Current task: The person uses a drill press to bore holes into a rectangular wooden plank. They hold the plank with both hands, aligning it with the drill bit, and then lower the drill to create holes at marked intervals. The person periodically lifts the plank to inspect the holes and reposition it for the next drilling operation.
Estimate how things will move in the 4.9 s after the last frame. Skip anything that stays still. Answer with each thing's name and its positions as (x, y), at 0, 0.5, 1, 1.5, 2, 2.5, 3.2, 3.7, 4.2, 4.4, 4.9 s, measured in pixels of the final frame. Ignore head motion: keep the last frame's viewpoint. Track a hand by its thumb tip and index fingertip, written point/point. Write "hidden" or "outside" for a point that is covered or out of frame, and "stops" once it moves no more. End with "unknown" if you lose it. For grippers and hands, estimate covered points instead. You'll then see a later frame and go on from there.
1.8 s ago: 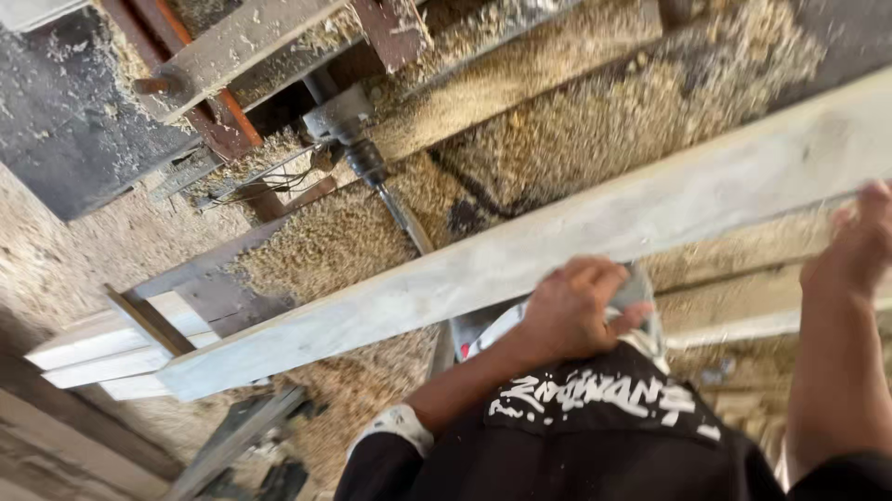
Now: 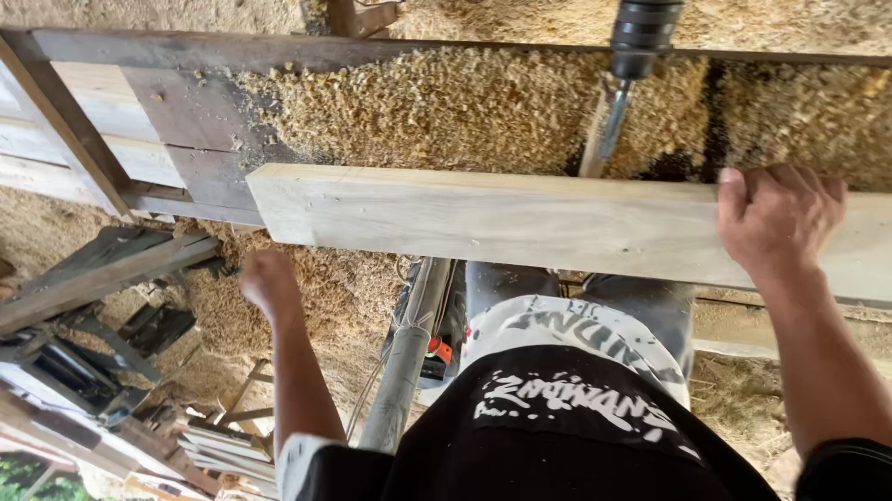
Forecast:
long pale wooden plank: (627, 230) (615, 254) (730, 240) (739, 232) (743, 235) (749, 226) (743, 225) (741, 220) stops
left hand: (283, 254)/(299, 259) (273, 200)/(282, 210) (486, 198)/(483, 194) (507, 185)/(497, 182) (503, 194)/(500, 199) (506, 187)/(501, 187) (504, 183)/(496, 180) (506, 180)/(496, 178) (504, 180)/(496, 182) (502, 178)/(496, 183) (499, 174)/(498, 182)
right hand: (743, 186)/(750, 210) (833, 213)/(830, 239) (808, 194)/(843, 223) (797, 215)/(855, 211) (726, 227)/(787, 209) (728, 224)/(792, 215) (731, 217)/(795, 197) (735, 220)/(801, 199) (738, 221)/(803, 199) (743, 220)/(807, 194) (737, 227)/(812, 208)

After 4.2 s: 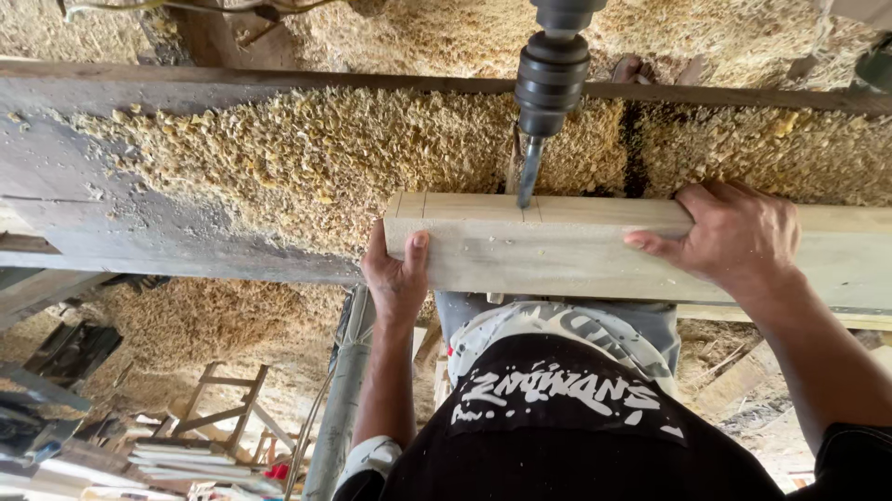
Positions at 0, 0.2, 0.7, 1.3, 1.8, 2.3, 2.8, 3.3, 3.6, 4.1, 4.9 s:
long pale wooden plank: (641, 250) (645, 249) (640, 246) (656, 248) (646, 244) (649, 241) (647, 241) (644, 241) (648, 240) (643, 233) (645, 230)
left hand: (415, 231)/(411, 224) (413, 229)/(411, 224) (409, 226)/(413, 222) (417, 220)/(412, 205) (423, 223)/(418, 209) (430, 224)/(422, 214) (424, 223)/(422, 217) (421, 219)/(422, 216) (425, 216)/(422, 211) (411, 208)/(404, 203) (419, 211)/(411, 213)
right hand: (640, 247)/(695, 215) (643, 248)/(698, 211) (640, 251)/(703, 223) (596, 311)/(616, 240) (615, 298)/(661, 231) (617, 296)/(666, 230) (622, 296)/(671, 228) (623, 294)/(672, 227) (624, 294)/(674, 228) (853, 281)/(843, 282) (873, 280)/(854, 253)

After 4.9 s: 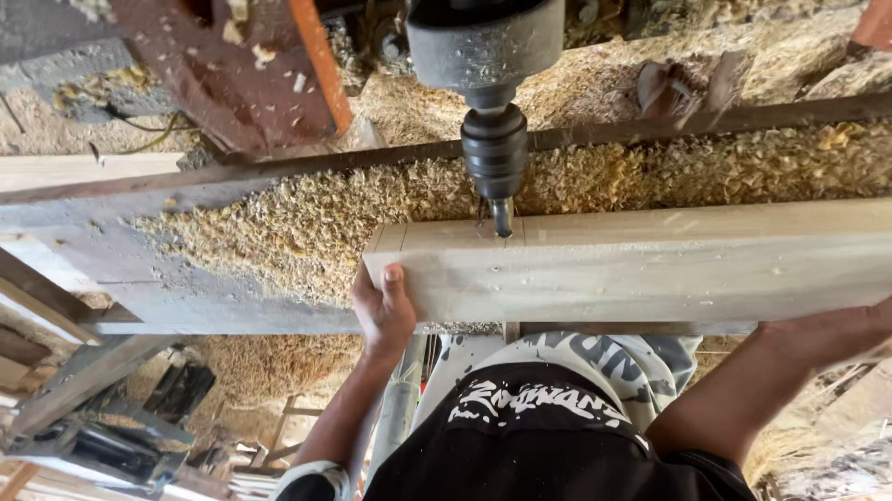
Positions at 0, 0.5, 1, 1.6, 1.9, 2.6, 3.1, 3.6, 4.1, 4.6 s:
long pale wooden plank: (627, 266) (629, 264) (627, 266) (610, 262) (614, 264) (613, 259) (614, 258) (607, 262) (602, 266) (606, 315)
left hand: (390, 275)/(397, 271) (385, 273)/(395, 272) (385, 274)/(397, 271) (380, 276)/(395, 273) (381, 273)/(397, 271) (379, 268)/(395, 267) (375, 264)/(392, 262) (370, 258)/(386, 251) (371, 282)/(385, 259) (398, 338)/(410, 319)
right hand: outside outside outside (829, 285)/(838, 274) (835, 284)/(849, 274) (864, 306)/(862, 278) (852, 286)/(847, 279) (827, 289)/(813, 252) (801, 280)/(774, 273) (759, 335)/(735, 354)

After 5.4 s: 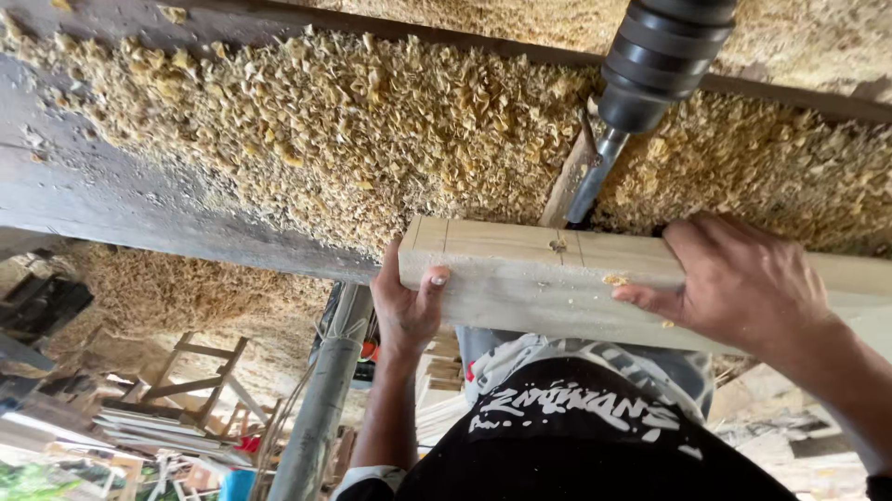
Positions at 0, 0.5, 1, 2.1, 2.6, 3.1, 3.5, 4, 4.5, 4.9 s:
long pale wooden plank: (648, 289) (678, 285) (690, 284) (709, 274) (720, 281) (728, 273) (734, 274) (749, 262) (762, 247) (767, 240)
left hand: (444, 274)/(426, 245) (485, 260)/(467, 230) (508, 258)/(489, 241) (481, 266)/(475, 240) (479, 269)/(486, 251) (480, 264)/(485, 251) (481, 255)/(487, 245) (488, 230)/(493, 213) (491, 223)/(498, 210) (492, 219)/(500, 212)
right hand: (640, 301)/(691, 254) (686, 293)/(725, 231) (709, 296)/(743, 226) (734, 294)/(775, 230) (717, 291)/(771, 232) (708, 282)/(762, 225) (720, 282)/(769, 234) (724, 268)/(774, 212) (740, 260)/(796, 196) (746, 254)/(813, 190)

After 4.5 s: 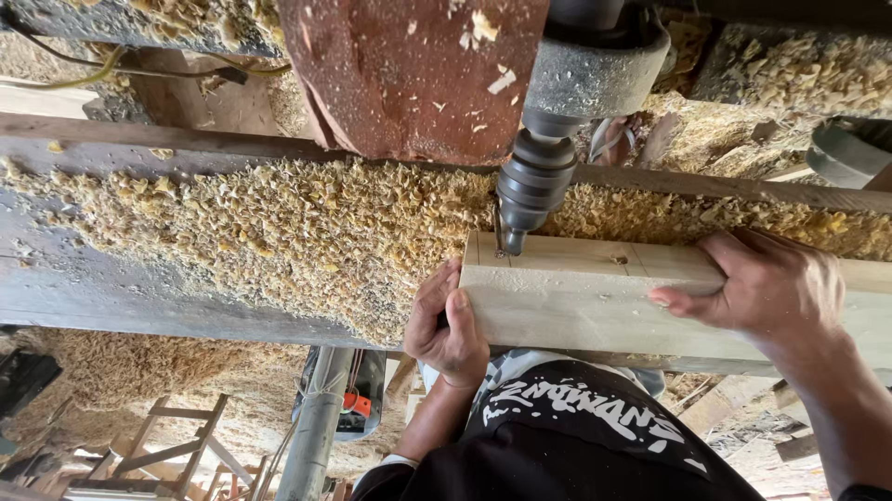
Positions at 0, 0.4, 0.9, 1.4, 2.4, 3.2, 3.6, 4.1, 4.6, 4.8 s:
long pale wooden plank: (676, 302) (679, 296) (677, 293) (682, 293) (677, 294) (667, 311) (648, 324) (643, 326) (630, 320) (633, 317)
left hand: (452, 291)/(458, 279) (453, 287)/(459, 281) (452, 283)/(459, 275) (451, 281)/(460, 270) (454, 284)/(447, 264) (448, 290)/(440, 269) (442, 323)/(436, 298) (436, 328)/(431, 306) (438, 318)/(432, 296) (438, 314)/(433, 292)
right hand: (667, 307)/(710, 248) (670, 302)/(722, 244) (671, 302)/(716, 249) (679, 294)/(728, 251) (664, 282)/(704, 236) (644, 284)/(698, 254) (623, 321)/(662, 264) (623, 334)/(658, 276) (634, 326)/(666, 276) (637, 324)/(674, 271)

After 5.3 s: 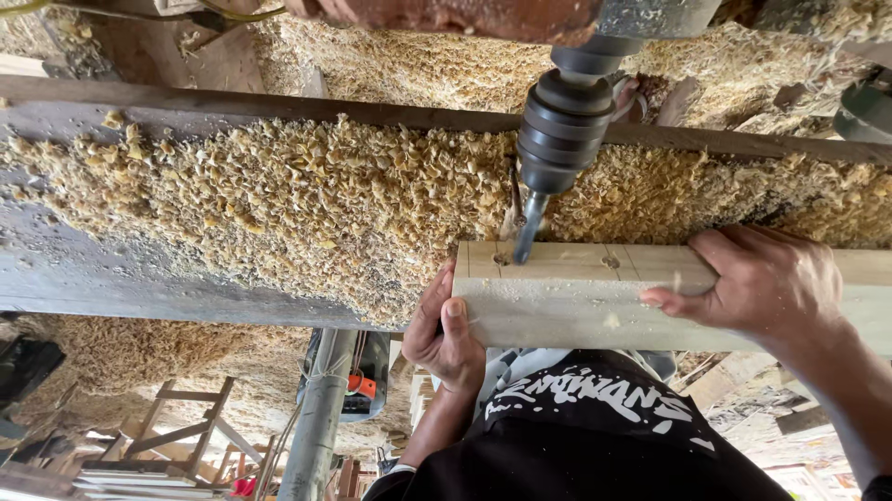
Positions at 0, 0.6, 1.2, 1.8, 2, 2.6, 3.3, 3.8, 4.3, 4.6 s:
long pale wooden plank: (672, 298) (682, 293) (695, 288) (703, 285) (705, 283) (704, 280) (707, 277) (687, 284) (675, 318) (672, 316)
left hand: (450, 300)/(445, 277) (451, 296)/(448, 272) (455, 291)/(451, 264) (460, 283)/(457, 257) (459, 282)/(457, 256) (460, 275)/(455, 250) (462, 265)/(458, 238) (463, 270)/(451, 244) (452, 310)/(437, 281) (452, 317)/(444, 282)
right hand: (653, 311)/(703, 251) (661, 307)/(703, 238) (668, 300)/(722, 241) (675, 291)/(737, 250) (675, 288)/(740, 256) (677, 290)/(736, 245) (681, 291)/(738, 249) (680, 276)/(742, 247) (652, 310)/(714, 266) (653, 324)/(707, 279)

